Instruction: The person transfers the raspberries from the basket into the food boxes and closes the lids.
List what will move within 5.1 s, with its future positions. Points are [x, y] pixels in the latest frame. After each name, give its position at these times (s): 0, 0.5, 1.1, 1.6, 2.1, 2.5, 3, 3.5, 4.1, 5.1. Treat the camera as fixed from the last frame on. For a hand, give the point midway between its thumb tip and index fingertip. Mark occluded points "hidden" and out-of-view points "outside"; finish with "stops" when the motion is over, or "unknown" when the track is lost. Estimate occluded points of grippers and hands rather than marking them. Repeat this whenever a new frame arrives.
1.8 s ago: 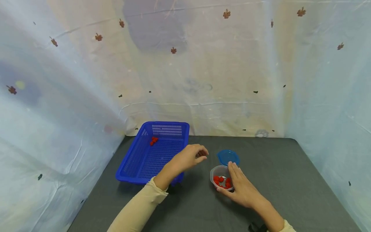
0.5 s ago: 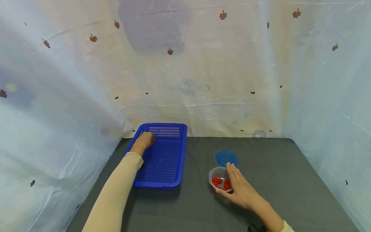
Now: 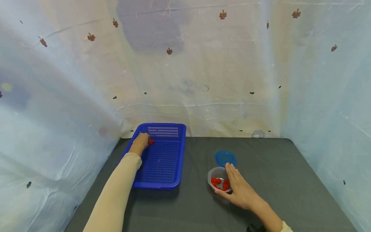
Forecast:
red raspberry: hidden hidden hidden hidden hidden [157, 144] [167, 144] [187, 148] [210, 162] [219, 184]
left hand: [145, 145] [144, 145] [144, 145] [145, 145] [145, 148] [154, 145] [164, 144] [185, 149] [208, 165] [211, 163]

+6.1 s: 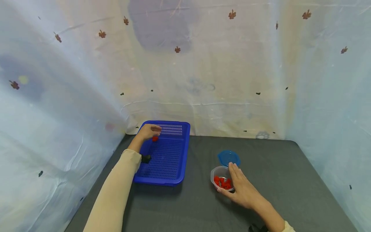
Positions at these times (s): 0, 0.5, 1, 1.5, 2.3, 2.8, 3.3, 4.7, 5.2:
left hand: [158, 132] [151, 136] [150, 136] [151, 138] [150, 141] [150, 142] [151, 143] [154, 142] [156, 141]

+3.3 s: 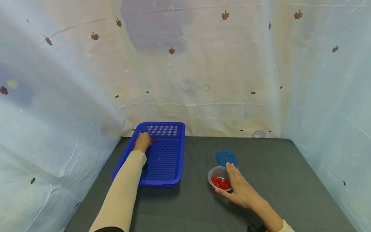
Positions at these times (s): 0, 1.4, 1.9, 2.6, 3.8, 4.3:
red raspberry: [153, 140] [154, 141] [156, 141] [165, 137] [193, 150] [208, 163]
left hand: [147, 144] [150, 144] [153, 143] [161, 138] [191, 152] [206, 166]

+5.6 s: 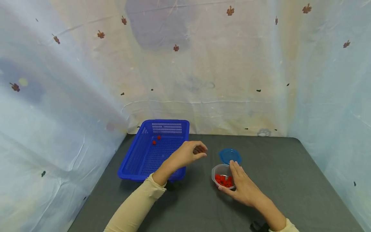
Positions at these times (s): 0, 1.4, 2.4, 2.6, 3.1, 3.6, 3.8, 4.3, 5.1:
red raspberry: [154, 142] [154, 142] [154, 142] [154, 142] [153, 144] [153, 143] [153, 143] [155, 142] [161, 138]
left hand: [205, 154] [162, 132] [152, 138] [152, 140] [151, 143] [150, 143] [151, 144] [152, 144] [159, 138]

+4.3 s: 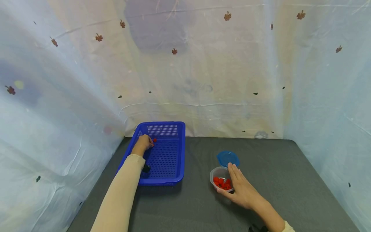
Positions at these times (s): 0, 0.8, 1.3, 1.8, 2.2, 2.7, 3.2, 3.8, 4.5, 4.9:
red raspberry: [152, 145] [159, 140] [171, 136] [187, 139] [199, 148] [210, 159] [217, 166] [222, 181] hidden hidden
left hand: [149, 147] [157, 141] [169, 137] [185, 142] [197, 150] [209, 160] [216, 167] [214, 163] [196, 145] [184, 137]

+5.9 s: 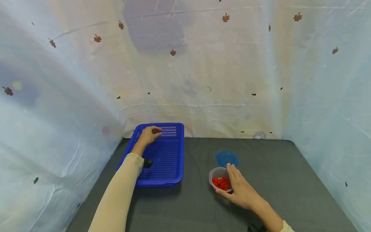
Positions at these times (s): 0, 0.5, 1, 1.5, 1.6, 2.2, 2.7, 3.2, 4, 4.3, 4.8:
red raspberry: [154, 141] [154, 141] [154, 141] [154, 141] [154, 141] [154, 142] [154, 140] [160, 142] [175, 140] [182, 143] [200, 154]
left hand: [158, 132] [152, 136] [150, 139] [151, 141] [150, 142] [150, 143] [151, 141] [158, 141] [172, 140] [181, 143] [199, 154]

